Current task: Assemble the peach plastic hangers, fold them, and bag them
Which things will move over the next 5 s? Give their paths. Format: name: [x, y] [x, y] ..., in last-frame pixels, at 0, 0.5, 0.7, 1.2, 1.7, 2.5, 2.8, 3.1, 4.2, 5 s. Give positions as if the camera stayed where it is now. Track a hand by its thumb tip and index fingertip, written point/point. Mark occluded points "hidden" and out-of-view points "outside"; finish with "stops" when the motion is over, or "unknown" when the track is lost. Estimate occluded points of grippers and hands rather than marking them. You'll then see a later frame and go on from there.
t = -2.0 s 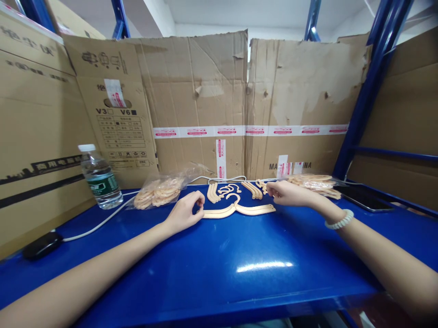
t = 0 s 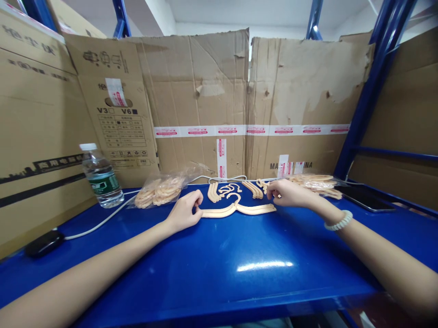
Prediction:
peach plastic hanger arm: [211, 193] [211, 193] [211, 193] [211, 193] [211, 193] [203, 194] [192, 192] [200, 182] [206, 213] [212, 221]
peach plastic hanger hook: [232, 187] [232, 187] [232, 187] [232, 187] [232, 187] [232, 187] [235, 175] [244, 183] [244, 197] [238, 198]
left hand: [197, 209]/[198, 206] [196, 209]/[197, 207] [196, 209]/[198, 207] [197, 207]/[200, 206] [196, 207]/[201, 206] [193, 202]/[208, 202] [199, 201]/[203, 203] [203, 197]/[212, 199] [224, 215]/[217, 220] [225, 222]/[221, 232]
right hand: [279, 198]/[270, 201] [281, 198]/[272, 202] [280, 198]/[273, 203] [277, 198]/[270, 203] [270, 198]/[265, 202] [238, 190]/[236, 193] [240, 181]/[237, 183] [248, 180]/[249, 180] [237, 206]/[239, 202] [233, 216]/[237, 214]

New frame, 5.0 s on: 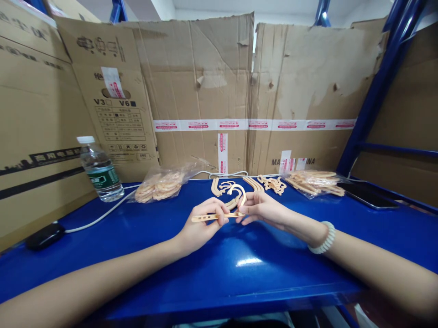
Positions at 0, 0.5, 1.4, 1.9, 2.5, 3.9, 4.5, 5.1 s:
peach plastic hanger arm: [214, 217] [214, 216] [212, 210] [214, 204] stops
peach plastic hanger hook: [240, 193] [239, 195] [242, 194] [240, 197] [232, 197] [231, 197] [224, 202] [225, 202]
peach plastic hanger arm: [250, 184] [250, 184] [250, 184] [250, 184] [253, 184] [242, 198] [246, 193] [244, 197]
left hand: [227, 218]/[222, 228] [230, 219]/[223, 229] [230, 218]/[221, 220] [228, 215]/[221, 200] [236, 221]/[225, 212] [235, 221]/[226, 211] [235, 221]/[224, 212] [236, 225]/[226, 215]
right hand: [234, 211]/[239, 210] [233, 215]/[239, 212] [233, 215]/[241, 209] [232, 218]/[238, 215] [259, 190]/[255, 189] [241, 199]/[241, 189] [236, 213]/[235, 202] [235, 220]/[232, 210]

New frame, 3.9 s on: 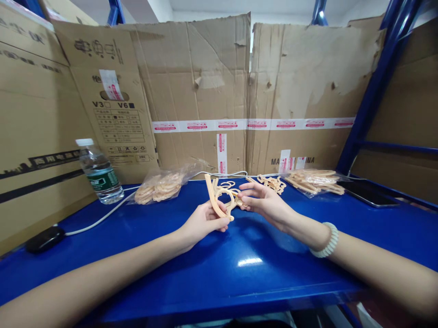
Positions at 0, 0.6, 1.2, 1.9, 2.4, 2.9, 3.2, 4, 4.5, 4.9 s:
peach plastic hanger arm: [214, 201] [212, 201] [213, 202] [215, 202] [201, 192] [213, 209] [214, 213] [218, 212] stops
peach plastic hanger hook: [229, 198] [222, 203] [223, 203] [227, 201] [218, 181] [234, 187] [234, 194] stops
peach plastic hanger arm: [241, 198] [244, 193] [242, 197] [241, 199] [247, 194] [256, 204] [254, 210] stops
left hand: [234, 221]/[225, 211] [234, 221]/[223, 212] [235, 226]/[225, 215] [234, 227]/[229, 217] [217, 198]/[212, 196] [206, 208]/[205, 206] [205, 211]/[206, 210] [210, 212]/[210, 213] [214, 213]/[222, 206] [213, 211]/[221, 206]
right hand: [239, 200]/[240, 189] [235, 213]/[233, 202] [234, 221]/[230, 210] [229, 223]/[231, 214] [253, 194]/[252, 189] [267, 201]/[265, 200] [267, 207]/[267, 205] [270, 207]/[265, 205] [271, 213]/[262, 201] [266, 209]/[264, 204]

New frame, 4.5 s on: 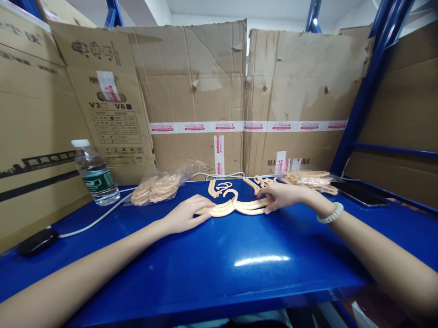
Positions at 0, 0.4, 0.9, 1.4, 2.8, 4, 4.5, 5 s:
left hand: [211, 213]/[219, 207] [210, 212]/[218, 207] [209, 213]/[216, 209] [208, 213]/[209, 211] [201, 203]/[205, 208] [195, 205]/[206, 204] [194, 199]/[204, 198] [209, 188]/[215, 190]
right hand: [267, 214]/[258, 202] [262, 210]/[260, 204] [266, 208]/[262, 203] [278, 211]/[267, 201] [280, 213]/[266, 201] [277, 211]/[266, 201] [278, 194]/[266, 194] [234, 180]/[228, 181]

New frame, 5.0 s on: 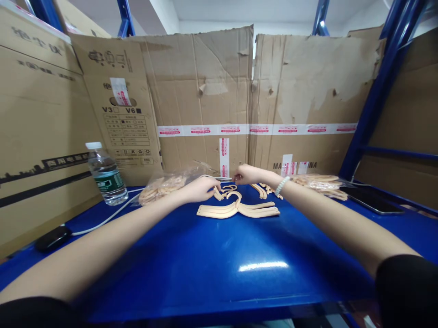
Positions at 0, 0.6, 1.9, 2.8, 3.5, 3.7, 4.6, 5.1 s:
peach plastic hanger arm: [216, 193] [217, 194] [219, 196] [223, 205] [212, 211] [213, 211] [216, 222] [215, 219]
peach plastic hanger hook: [230, 188] [227, 188] [256, 196] [245, 192] [248, 197] [245, 197] [247, 200] [248, 200]
left hand: [214, 190]/[221, 192] [212, 198]/[218, 196] [222, 206]/[230, 205] [230, 214]/[224, 197] [231, 214]/[217, 211] [230, 214]/[218, 212] [233, 223]/[225, 225] [235, 223]/[225, 225]
right hand: [239, 183]/[233, 184] [229, 190]/[227, 190] [249, 195]/[249, 196] [242, 210]/[255, 203] [240, 212]/[242, 212] [240, 212]/[239, 214] [240, 214]/[248, 214] [240, 215]/[247, 214]

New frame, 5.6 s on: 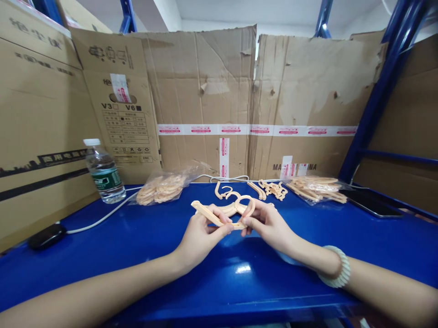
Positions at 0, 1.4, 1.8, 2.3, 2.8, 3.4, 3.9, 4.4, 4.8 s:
peach plastic hanger arm: [214, 218] [213, 207] [211, 208] stops
peach plastic hanger hook: [248, 204] [235, 202] [235, 202] [225, 202] [226, 202] [224, 209] [223, 216] [224, 210] [226, 200]
peach plastic hanger arm: [257, 190] [258, 189] [257, 189] [244, 196] [249, 190] [250, 203] [248, 207] [250, 211] [253, 204]
left hand: [235, 225]/[226, 226] [235, 225]/[229, 217] [236, 225]/[230, 215] [236, 228]/[226, 218] [237, 228]/[227, 219] [237, 233]/[230, 226] [237, 236]/[232, 229] [238, 234]/[230, 228] [235, 221]/[229, 217]
right hand: [239, 218]/[248, 219] [262, 196]/[256, 199] [259, 190]/[255, 192] [256, 190]/[253, 187] [251, 203]/[258, 193] [241, 222]/[237, 207] [240, 229]/[239, 216] [234, 233]/[238, 226] [242, 221]/[244, 214]

